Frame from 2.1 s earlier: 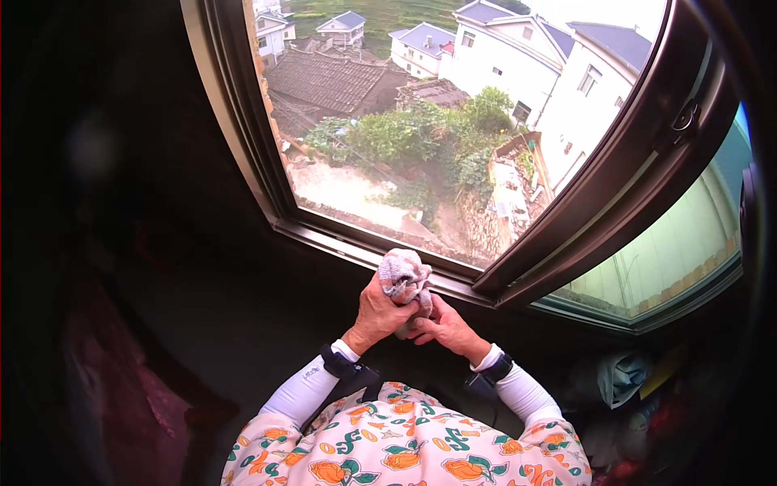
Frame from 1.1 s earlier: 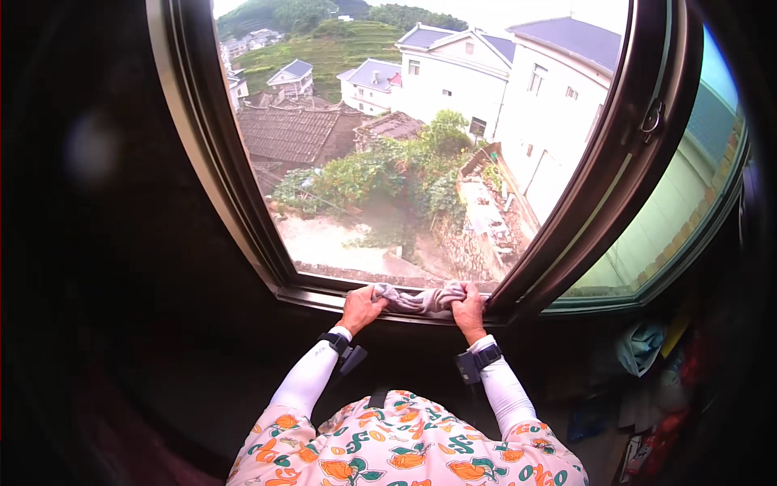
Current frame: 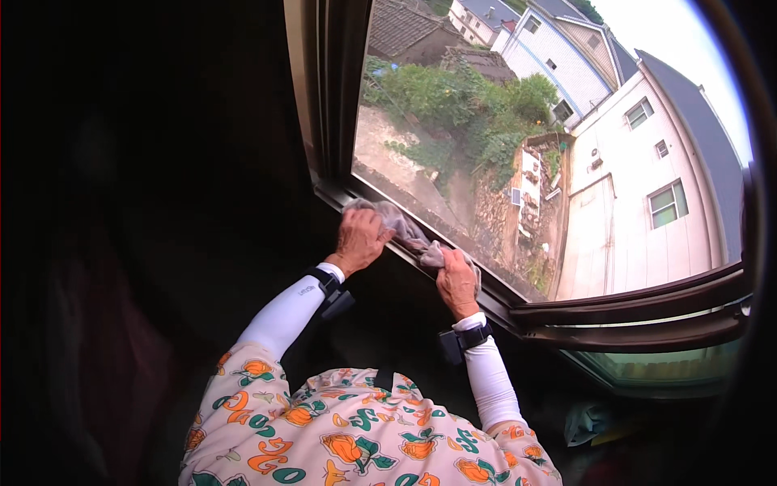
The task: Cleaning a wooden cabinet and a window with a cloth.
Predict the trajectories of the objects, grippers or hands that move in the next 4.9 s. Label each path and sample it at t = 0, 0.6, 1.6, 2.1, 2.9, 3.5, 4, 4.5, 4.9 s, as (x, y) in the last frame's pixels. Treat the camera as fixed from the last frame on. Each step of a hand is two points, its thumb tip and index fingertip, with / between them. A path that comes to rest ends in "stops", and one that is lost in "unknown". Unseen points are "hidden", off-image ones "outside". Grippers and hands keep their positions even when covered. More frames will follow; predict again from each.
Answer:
grey and pink striped cloth: (410, 236) (407, 239) (471, 300) (421, 274) (455, 288) (417, 254) (406, 250) (451, 283) (380, 235)
left hand: (398, 236)/(383, 228) (384, 240)/(366, 215) (444, 296)/(443, 273) (367, 245)/(360, 217) (406, 272)/(386, 251) (356, 197)/(346, 196) (395, 245)/(374, 221) (431, 282)/(431, 261) (366, 205)/(358, 201)
right hand: (445, 268)/(443, 253) (429, 259)/(431, 244) (507, 337)/(514, 332) (473, 313)/(475, 308) (517, 316)/(513, 315) (476, 299)/(475, 300) (470, 279)/(474, 277) (495, 302)/(498, 299) (406, 253)/(410, 246)

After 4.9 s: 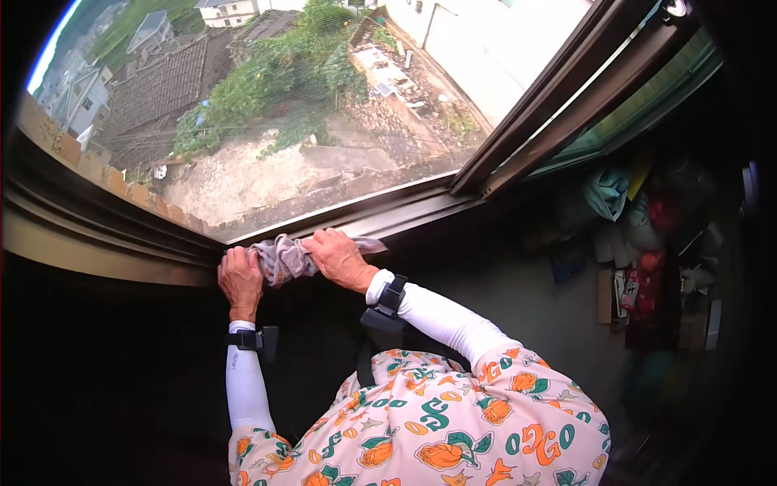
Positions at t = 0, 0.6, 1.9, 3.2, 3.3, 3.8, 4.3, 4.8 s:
grey and pink striped cloth: (287, 259) (387, 215) (331, 251) (557, 240) (562, 237) (572, 219) (588, 218) (590, 211)
green-tinted sliding window sash with wide brown frame: (631, 97) (631, 97) (631, 97) (631, 97) (631, 97) (600, 44) (506, 58) (526, 57)
sliding glass window sash with latch: hidden hidden hidden (592, 65) (577, 54) (558, 35) (470, 54) (513, 55)
left hand: (255, 251)/(247, 256) (305, 226)/(296, 238) (299, 250)/(286, 262) (524, 131)/(492, 100) (503, 123)/(467, 98) (470, 133)/(452, 113) (326, 154)/(300, 127) (498, 152)/(479, 127)
right hand: (317, 249)/(314, 242) (447, 219)/(450, 193) (355, 238)/(367, 234) (568, 237)/(558, 228) (573, 235)/(564, 225) (580, 218)/(569, 206) (597, 217)/(588, 207) (599, 210)/(590, 200)

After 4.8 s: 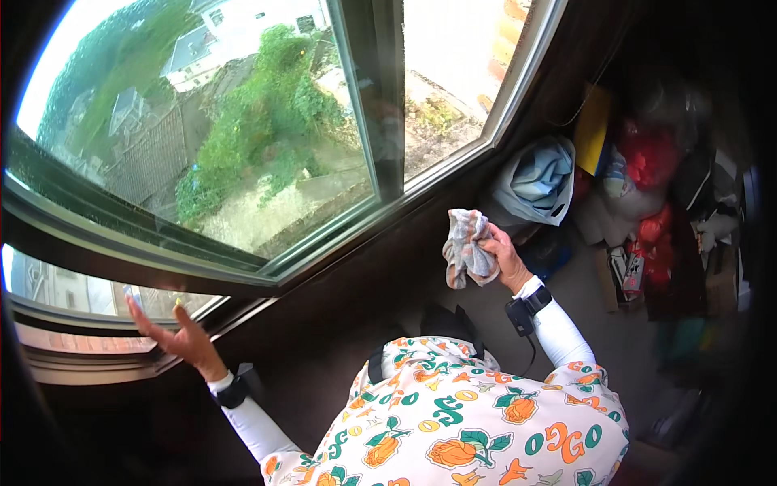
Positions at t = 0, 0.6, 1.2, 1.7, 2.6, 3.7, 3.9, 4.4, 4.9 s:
grey and pink striped cloth: (469, 248) (474, 228) (524, 186) (487, 213) (424, 178) (435, 181) (475, 117) outside (493, 125)
green-tinted sliding window sash with wide brown frame: (231, 128) (207, 124) (177, 183) (138, 227) (168, 215) stops
sliding glass window sash with latch: (200, 152) (184, 144) (140, 208) (108, 254) (201, 162) stops
left hand: (165, 303)/(128, 306) (198, 285)/(142, 295) (125, 339)/(102, 346) (113, 346)/(92, 353) (387, 241)/(383, 213) (422, 230)/(416, 202) (441, 181)/(439, 150) (556, 5)/outside (469, 166)/(470, 149)
right hand: (483, 243)/(472, 230) (484, 220)/(462, 207) (541, 183)/(527, 166) (499, 209)/(489, 200) (467, 151)/(470, 147) (438, 173)/(437, 173) (512, 71)/(497, 65) unknown

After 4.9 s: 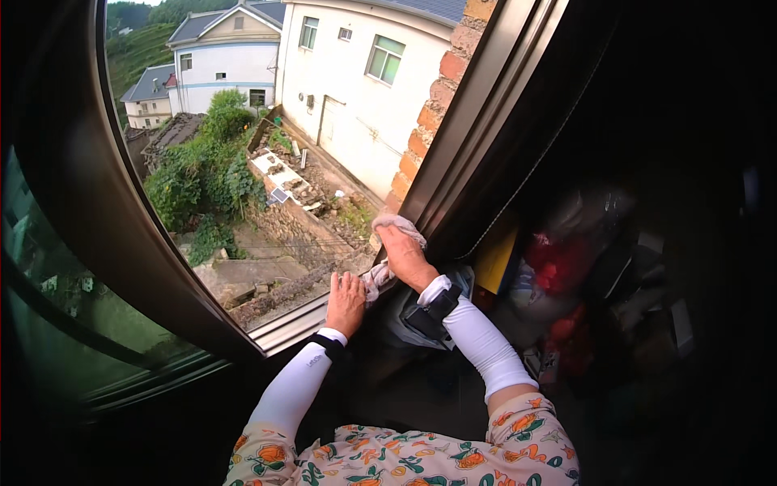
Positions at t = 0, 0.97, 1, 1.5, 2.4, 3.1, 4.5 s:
grey and pink striped cloth: (386, 258) (292, 319) (292, 319) (317, 314) (291, 325) (291, 346) (400, 352)
green-tinted sliding window sash with wide brown frame: (73, 310) (73, 310) (73, 310) (73, 310) (73, 310) (73, 310) (81, 270)
left hand: (359, 296)/(361, 279) (292, 364)/(283, 335) (295, 364)/(285, 333) (309, 341)/(307, 328) (288, 358)/(286, 342) (280, 377)/(273, 366) (386, 302)/(376, 264)
right hand: (387, 245)/(378, 229) (293, 332)/(296, 324) (295, 332)/(297, 324) (317, 318)/(325, 310) (301, 301)/(292, 309) (308, 315)/(294, 309) (399, 358)/(396, 348)

